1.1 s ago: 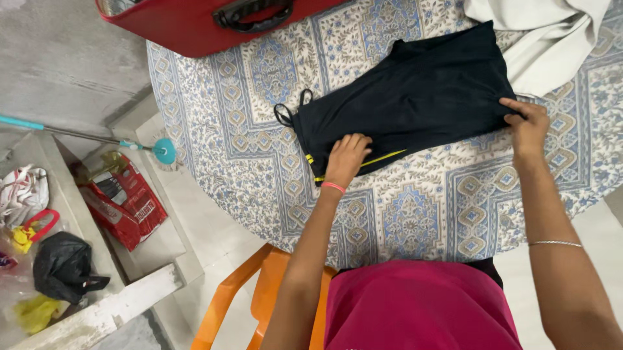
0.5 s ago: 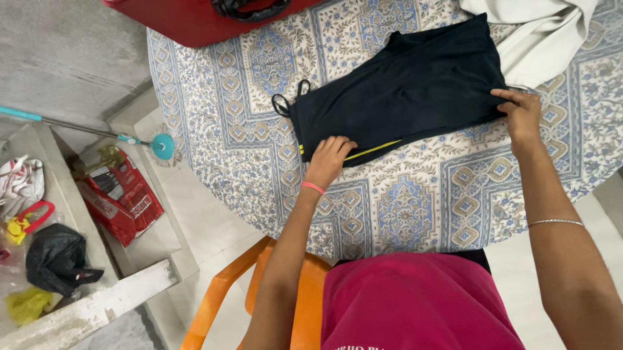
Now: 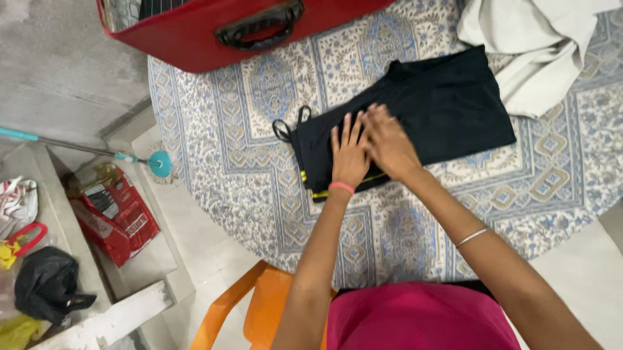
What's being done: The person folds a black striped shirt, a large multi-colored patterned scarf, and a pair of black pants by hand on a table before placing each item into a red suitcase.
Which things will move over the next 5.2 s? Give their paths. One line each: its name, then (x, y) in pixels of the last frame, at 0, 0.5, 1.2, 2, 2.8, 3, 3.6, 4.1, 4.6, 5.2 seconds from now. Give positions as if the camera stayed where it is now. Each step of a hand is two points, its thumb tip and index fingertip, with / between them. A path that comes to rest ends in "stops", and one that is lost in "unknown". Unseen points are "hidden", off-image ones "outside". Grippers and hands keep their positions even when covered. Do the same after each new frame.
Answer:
black pants with yellow stripes: (407, 117) (412, 113) (406, 111) (381, 136) (358, 137) (356, 136) (380, 130) (365, 130) (361, 137) (365, 147)
left hand: (371, 146)/(366, 119) (393, 132)/(385, 109) (480, 82)/(485, 47) (367, 137)/(375, 127) (369, 149)/(371, 144) (367, 152)/(347, 138) (402, 147)/(395, 123) (319, 143)/(326, 137) (353, 150)/(321, 141) (341, 151)/(349, 147)
right hand: (371, 142)/(374, 113) (505, 82)/(534, 54) (472, 92)/(514, 65) (438, 132)/(446, 113) (387, 141)/(396, 115) (384, 149)/(396, 121) (416, 135)/(423, 123) (334, 169)/(348, 147) (384, 163)/(396, 138) (391, 150)/(383, 148)

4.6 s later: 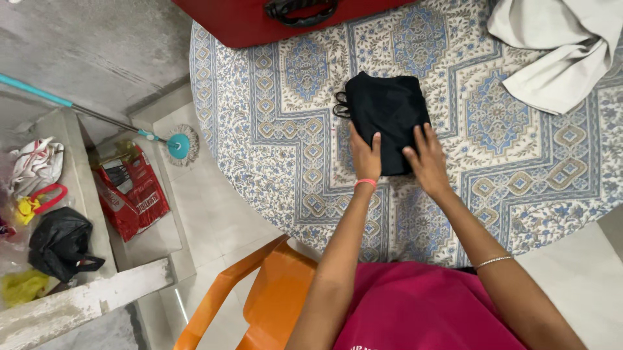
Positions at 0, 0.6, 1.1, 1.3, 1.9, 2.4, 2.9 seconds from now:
black pants with yellow stripes: (388, 122) (391, 131) (357, 74) (339, 50) outside outside outside
left hand: (380, 133)/(349, 123) (369, 130)/(375, 131) (331, 75)/(334, 67) (310, 40)/(317, 31) outside outside outside
right hand: (407, 148)/(421, 126) (417, 135)/(407, 135) (398, 51)/(385, 59) (359, 33)/(357, 33) outside outside outside

